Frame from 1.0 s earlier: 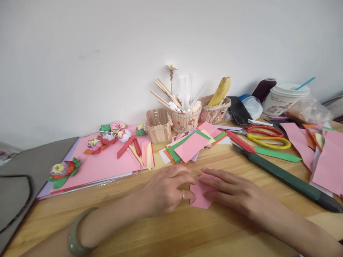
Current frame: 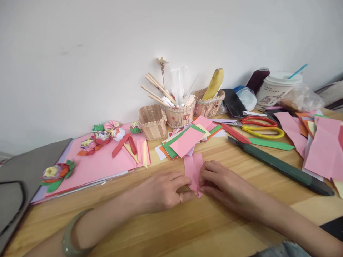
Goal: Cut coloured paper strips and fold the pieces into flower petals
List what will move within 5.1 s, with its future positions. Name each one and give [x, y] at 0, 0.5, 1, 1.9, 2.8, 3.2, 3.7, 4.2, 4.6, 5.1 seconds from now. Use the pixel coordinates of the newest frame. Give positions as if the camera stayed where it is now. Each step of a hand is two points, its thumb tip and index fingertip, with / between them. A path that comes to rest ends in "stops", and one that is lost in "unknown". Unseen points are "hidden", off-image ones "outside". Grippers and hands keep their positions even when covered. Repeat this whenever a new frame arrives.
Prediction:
small folded pink paper piece: [193, 172] [193, 172] [194, 172] [202, 197] [202, 181] [199, 182] [197, 179] [197, 179] [198, 178] [199, 185]
left hand: [197, 197]/[193, 190] [196, 196]/[194, 192] [198, 200]/[196, 198] [189, 187]/[188, 188] [188, 193]/[191, 195] [190, 196]/[190, 198] [188, 196]/[187, 202] [187, 199]/[182, 208] [194, 198]/[189, 202] [185, 192]/[183, 196]
right hand: [201, 183]/[202, 191] [198, 185]/[198, 189] [201, 184]/[202, 189] [220, 232]/[197, 226] [210, 208]/[198, 194] [207, 202]/[199, 200] [202, 193]/[202, 199] [204, 188]/[207, 197] [204, 188]/[208, 197] [211, 213]/[195, 204]

